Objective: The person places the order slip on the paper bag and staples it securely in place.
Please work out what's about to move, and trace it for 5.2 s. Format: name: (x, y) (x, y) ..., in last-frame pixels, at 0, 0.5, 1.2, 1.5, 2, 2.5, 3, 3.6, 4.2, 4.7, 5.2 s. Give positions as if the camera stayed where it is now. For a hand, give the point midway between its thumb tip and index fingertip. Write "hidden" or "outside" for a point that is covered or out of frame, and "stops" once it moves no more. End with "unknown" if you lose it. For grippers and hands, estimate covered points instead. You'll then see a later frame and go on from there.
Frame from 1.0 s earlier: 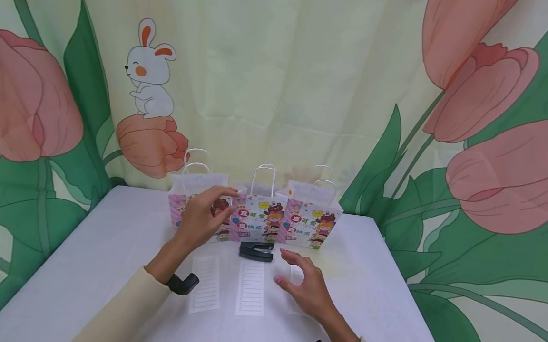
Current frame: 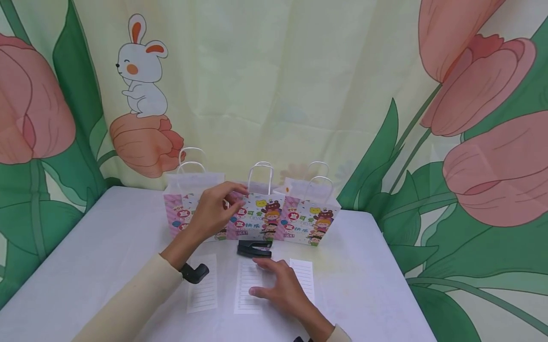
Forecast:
white order slip: (248, 286) (248, 286) (250, 287) (250, 287) (249, 289) (252, 268) (256, 247) (257, 230) (257, 219) stops
right hand: (253, 276) (254, 279) (254, 280) (254, 281) (254, 281) (261, 264) (265, 244) (267, 227) (266, 217) stops

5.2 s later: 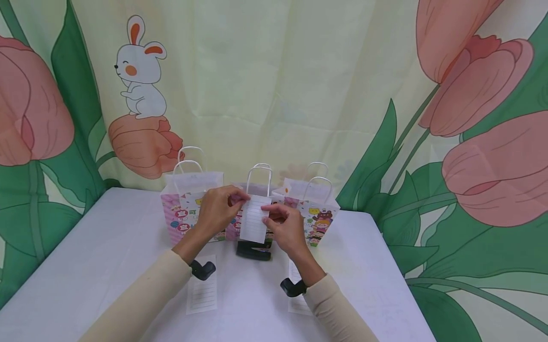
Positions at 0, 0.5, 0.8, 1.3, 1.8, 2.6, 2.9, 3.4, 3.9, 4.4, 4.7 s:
black stapler: (253, 250) (253, 250) (253, 250) (253, 250) (253, 250) (252, 249) (251, 251) (251, 252) (254, 247) (259, 240) (262, 235)
right hand: (265, 214) (271, 219) (270, 224) (262, 237) (254, 244) (251, 251) (251, 254) (249, 256) (252, 252) (258, 240) (260, 235)

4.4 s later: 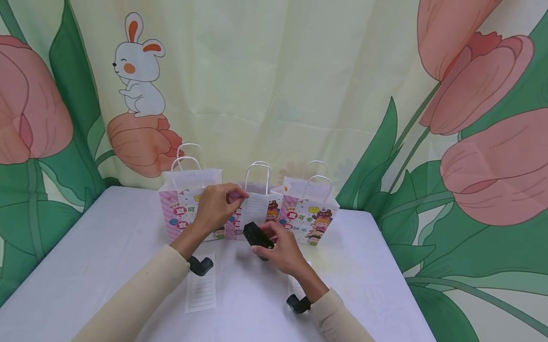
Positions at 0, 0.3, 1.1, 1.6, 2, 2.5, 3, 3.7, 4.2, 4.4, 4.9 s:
black stapler: (258, 238) (260, 233) (262, 215) (264, 199) (262, 193) (259, 186) (257, 192) stops
right hand: (257, 239) (259, 234) (262, 216) (264, 202) (261, 194) (259, 188) (257, 192) stops

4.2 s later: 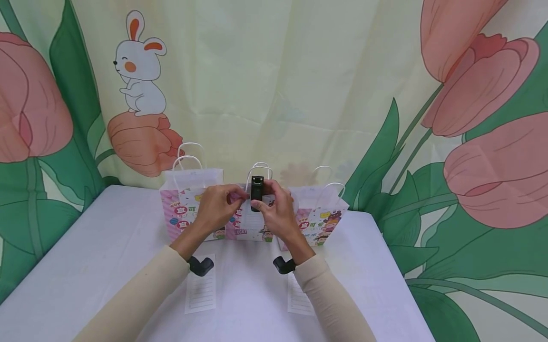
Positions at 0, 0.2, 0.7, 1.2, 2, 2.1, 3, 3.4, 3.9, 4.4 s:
black stapler: (257, 193) (256, 193) (256, 193) (255, 191) (256, 193) (256, 192) (260, 192) (265, 188) (272, 188) (268, 204)
right hand: (256, 193) (256, 192) (254, 193) (255, 190) (254, 193) (255, 193) (258, 191) (262, 187) (270, 188) (268, 201)

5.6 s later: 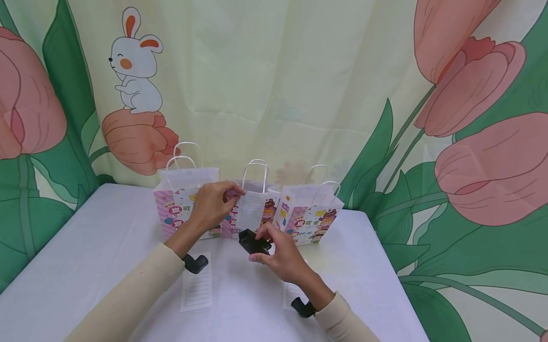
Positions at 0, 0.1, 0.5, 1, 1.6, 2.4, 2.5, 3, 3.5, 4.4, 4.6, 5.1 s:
black stapler: (253, 243) (253, 245) (252, 258) (249, 272) (249, 280) (249, 279) (249, 279) (252, 279) (253, 279) (263, 274) stops
left hand: (243, 195) (243, 195) (243, 195) (243, 196) (243, 196) (242, 195) (242, 195) (243, 194) (237, 191) (199, 196) (191, 195) (176, 195)
right hand: (255, 250) (254, 252) (251, 264) (249, 278) (249, 287) (247, 287) (247, 287) (252, 283) (249, 283) (223, 271) (219, 269) (212, 268)

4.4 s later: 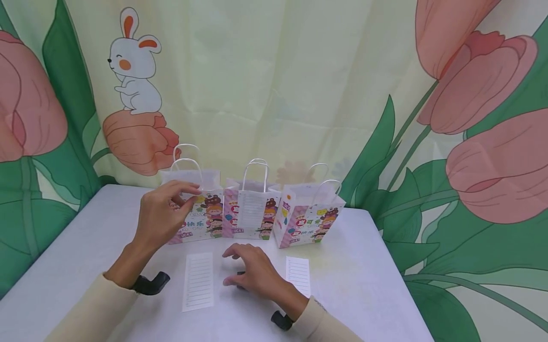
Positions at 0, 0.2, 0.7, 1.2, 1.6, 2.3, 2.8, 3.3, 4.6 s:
white order slip: (199, 281) (199, 281) (199, 281) (199, 281) (199, 281) (199, 281) (199, 282) (200, 281) (198, 247)
left hand: (199, 196) (191, 196) (176, 195) (172, 195) (173, 195) (175, 197) stops
right hand: (224, 271) (221, 269) (214, 268) (206, 268) (203, 268) (204, 271) (204, 272) (205, 269) (204, 238)

